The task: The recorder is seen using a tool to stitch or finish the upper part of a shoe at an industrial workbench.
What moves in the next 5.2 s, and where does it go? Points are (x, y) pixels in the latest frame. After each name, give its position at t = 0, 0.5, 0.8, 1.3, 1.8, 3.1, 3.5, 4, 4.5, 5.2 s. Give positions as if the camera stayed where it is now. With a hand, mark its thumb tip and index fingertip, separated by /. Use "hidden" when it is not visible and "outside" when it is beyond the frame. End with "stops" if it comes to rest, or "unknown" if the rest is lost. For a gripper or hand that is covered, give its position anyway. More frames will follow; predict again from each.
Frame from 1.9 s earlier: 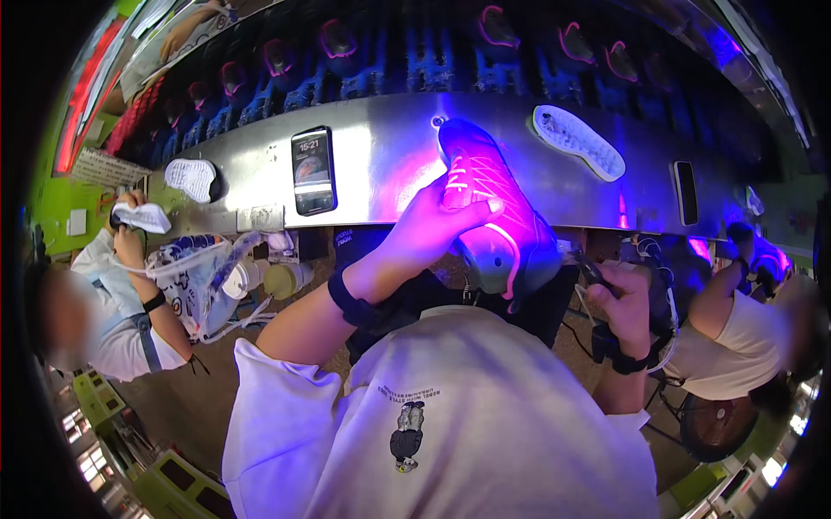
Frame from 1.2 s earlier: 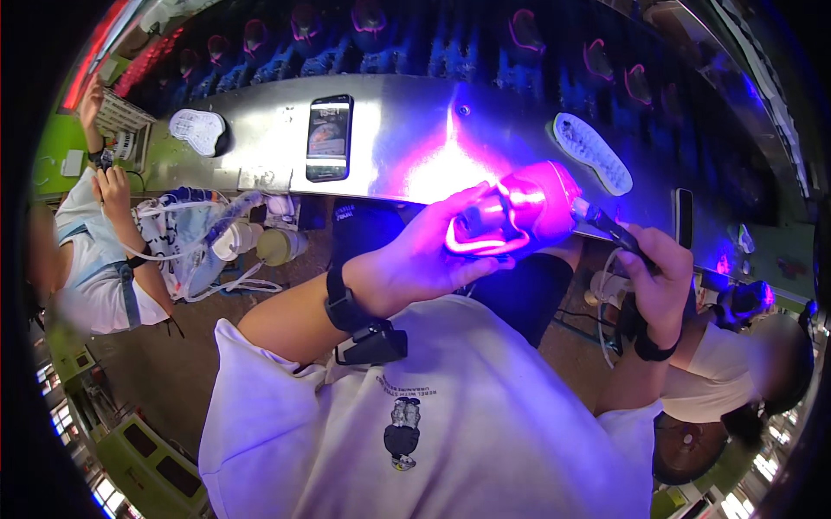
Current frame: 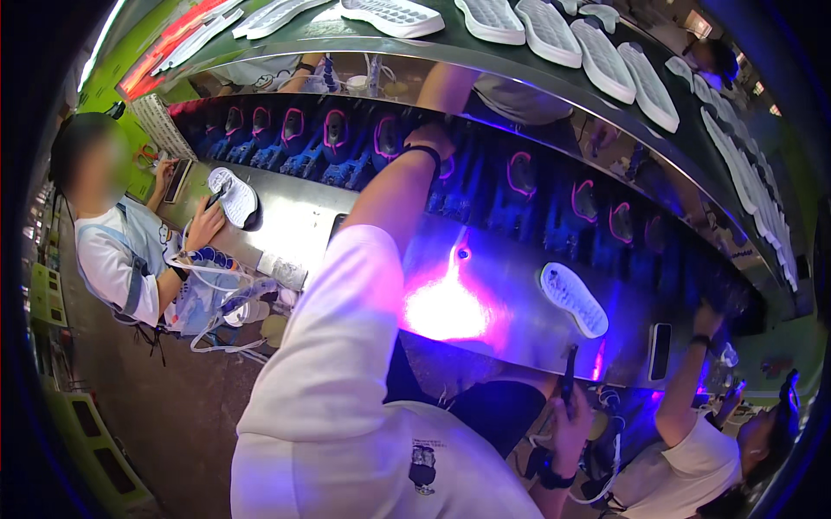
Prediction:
black-handled brush tool: (569, 376) (601, 332) (603, 330) (608, 334) (604, 339) (577, 346) (576, 358) (577, 356) (565, 362) (499, 345)
dark shoe upper with pink laces: (441, 163) (459, 160) stops
dark shoe upper with pink laces: (522, 175) (522, 175) (522, 175) (522, 175) (522, 175) (469, 144) (526, 172) (488, 319) (471, 315) (446, 355)
left hand: (459, 145)/(440, 129) (475, 315)/(470, 278) (474, 319)/(467, 284) (464, 316)/(467, 287) (463, 317)/(466, 288) (481, 149)/(476, 136) (552, 174)/(535, 157) (462, 328)/(493, 305) (480, 341)/(489, 292) (429, 395)/(448, 377)
right hand: (556, 403)/(565, 387) (585, 354)/(594, 343) (593, 342)/(604, 331) (595, 348)/(603, 342) (593, 348)/(596, 346) (562, 370)/(575, 354) (560, 379)/(573, 363) (569, 367)/(579, 354) (557, 377)/(566, 363) (500, 363)/(505, 349)

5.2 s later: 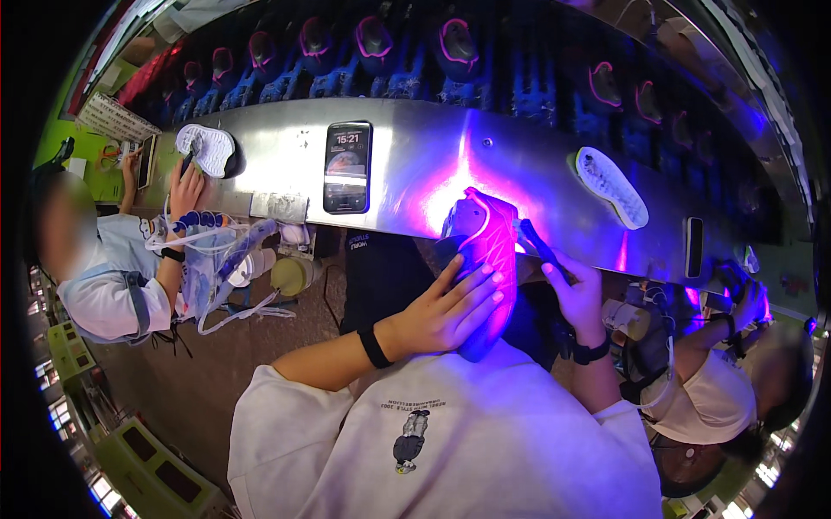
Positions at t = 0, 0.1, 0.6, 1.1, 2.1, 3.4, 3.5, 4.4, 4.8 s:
black-handled brush tool: (540, 247) (541, 253) (546, 301) (564, 312) (631, 284) (611, 271) (609, 275) (608, 317) (628, 310)
dark shoe upper with pink laces: (483, 266) (482, 269) (489, 268) (519, 274) (574, 224) (589, 288) (587, 288) (557, 250) (567, 265)
left hand: (474, 319)/(494, 293) (474, 321)/(494, 294) (481, 314)/(503, 285) (517, 312)/(540, 264) (591, 262)/(596, 187) (573, 321)/(574, 249) (572, 317)/(570, 250) (556, 263)/(546, 212) (554, 242)/(551, 233)
right hand: (545, 267)/(547, 251) (546, 271)/(549, 253) (549, 317)/(546, 299) (564, 328)/(560, 309) (627, 306)/(637, 282) (611, 295)/(616, 274) (608, 297)/(612, 276) (609, 340)/(607, 318) (621, 329)/(627, 306)

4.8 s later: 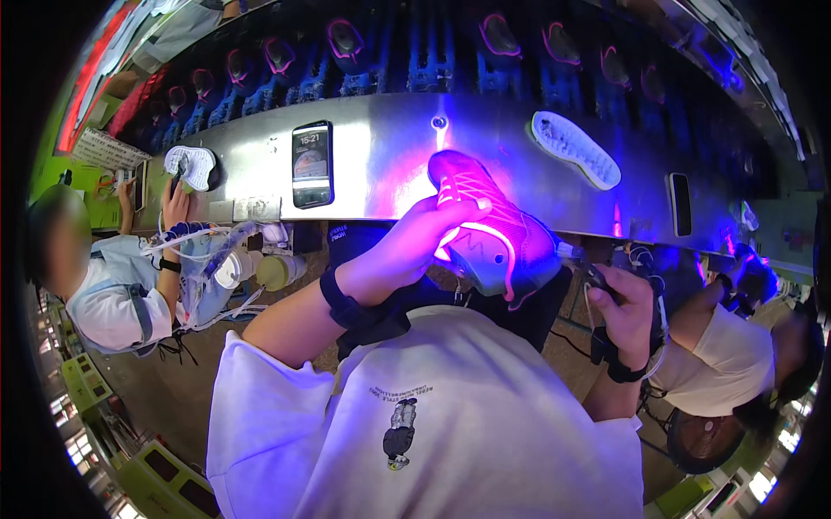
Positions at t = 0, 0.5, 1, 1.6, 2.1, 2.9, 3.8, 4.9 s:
black-handled brush tool: (591, 272) (593, 232) (560, 220) (543, 225) (601, 230) (597, 222) (602, 209) (525, 217)
dark shoe upper with pink laces: (493, 227) (487, 227) (459, 226) (464, 170) (397, 45) (436, 39) stops
dark shoe upper with pink laces: (500, 36) (500, 36) (500, 36) (500, 36) (500, 36) (500, 36) (529, 200) (448, 223)
left hand: (482, 206)/(490, 200) (452, 200)/(492, 226) (433, 210)/(491, 247) (466, 142)/(484, 120) (402, 25)/(389, 20) (496, 24)/(475, 4) (486, 221)/(515, 173) (463, 282)/(478, 255)
right hand: (585, 293)/(590, 268) (603, 255)/(598, 221) (561, 244)/(557, 214) (545, 252)/(548, 225) (593, 257)/(593, 245) (589, 243)/(592, 228) (595, 229)/(598, 213) (532, 235)/(533, 220)

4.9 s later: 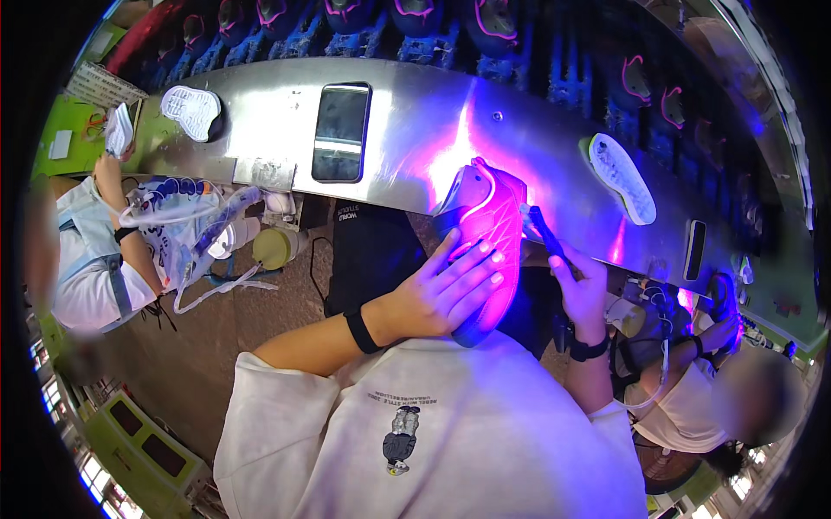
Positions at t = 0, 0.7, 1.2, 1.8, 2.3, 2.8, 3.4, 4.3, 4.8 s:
black-handled brush tool: (547, 236) (548, 258) (560, 291) (579, 316) (632, 296) (635, 230) (641, 268) (606, 281) (614, 320)
dark shoe upper with pink laces: (487, 247) (483, 247) (518, 258) (567, 258) (599, 221) (599, 172) (615, 289) (589, 262) (584, 251)
left hand: (470, 301)/(496, 275) (470, 299)/(499, 273) (504, 297)/(531, 253) (558, 280)/(580, 226) (600, 261)/(609, 182) (532, 206)/(580, 128) (568, 337)/(603, 234) (580, 276)/(575, 227) (577, 248)/(566, 205)
right hand: (552, 258)/(554, 242) (555, 277)/(557, 259) (560, 310)/(556, 286) (574, 338)/(568, 318) (624, 313)/(636, 294) (626, 251)/(623, 235) (642, 291)/(645, 269) (607, 302)/(606, 281) (609, 342)/(612, 322)

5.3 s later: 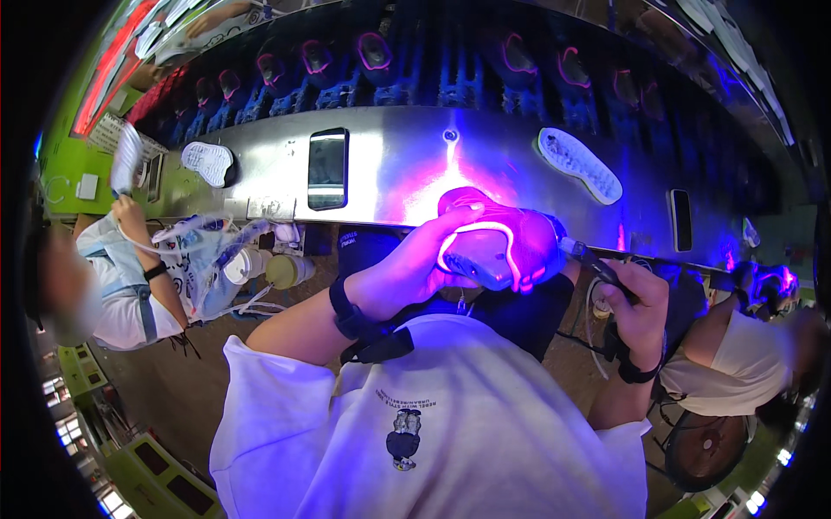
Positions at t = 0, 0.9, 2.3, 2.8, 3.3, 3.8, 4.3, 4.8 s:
black-handled brush tool: (597, 265) (567, 260) (593, 219) (604, 234) (596, 226) (625, 225) (539, 217) (531, 243)
dark shoe upper with pink laces: (500, 240) (487, 227) (496, 59) (471, 56) stops
dark shoe upper with pink laces: (518, 54) (518, 54) (518, 54) (576, 63) (533, 157) (496, 198) (467, 236) (472, 240)
left hand: (473, 211)/(492, 218) (453, 211)/(505, 244) (498, 38)/(473, 31) (556, 58)/(533, 41) (469, 171)/(486, 125) (513, 213)/(523, 185) (489, 284)/(476, 234) (471, 292)/(485, 265)
right hand: (602, 287)/(605, 260) (561, 272)/(563, 248) (591, 246)/(594, 231) (597, 258)/(605, 243) (595, 244)/(600, 233) (618, 245)/(622, 230) (547, 233)/(550, 219) (536, 261)/(538, 246)

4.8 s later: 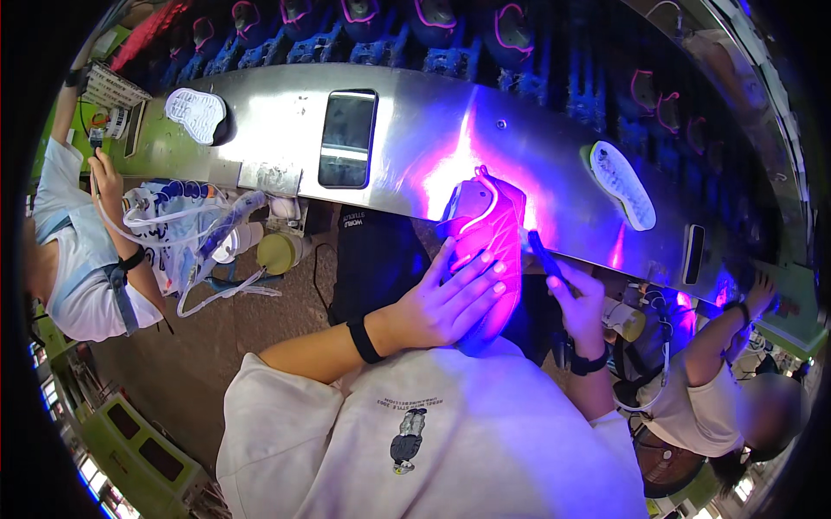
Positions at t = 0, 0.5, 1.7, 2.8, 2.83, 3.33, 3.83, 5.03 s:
black-handled brush tool: (545, 259) (547, 271) (592, 318) (631, 246) (630, 249) (628, 276) (617, 279) (651, 305)
dark shoe upper with pink laces: (486, 253) (490, 254) (564, 251) (565, 239) (566, 243) (591, 284) (584, 294) (581, 290)
left hand: (475, 311)/(496, 284) (479, 313)/(501, 285) (576, 287)/(588, 222) (514, 292)/(556, 194) (520, 301)/(561, 202) (565, 337)/(598, 242) (584, 322)/(578, 263) (552, 241)/(564, 258)
right hand: (548, 281)/(551, 263) (551, 295)/(549, 278) (581, 341)/(586, 323) (628, 271)/(628, 247) (629, 274)/(629, 250) (630, 301)/(628, 281) (613, 305)/(615, 288) (646, 328)/(656, 302)

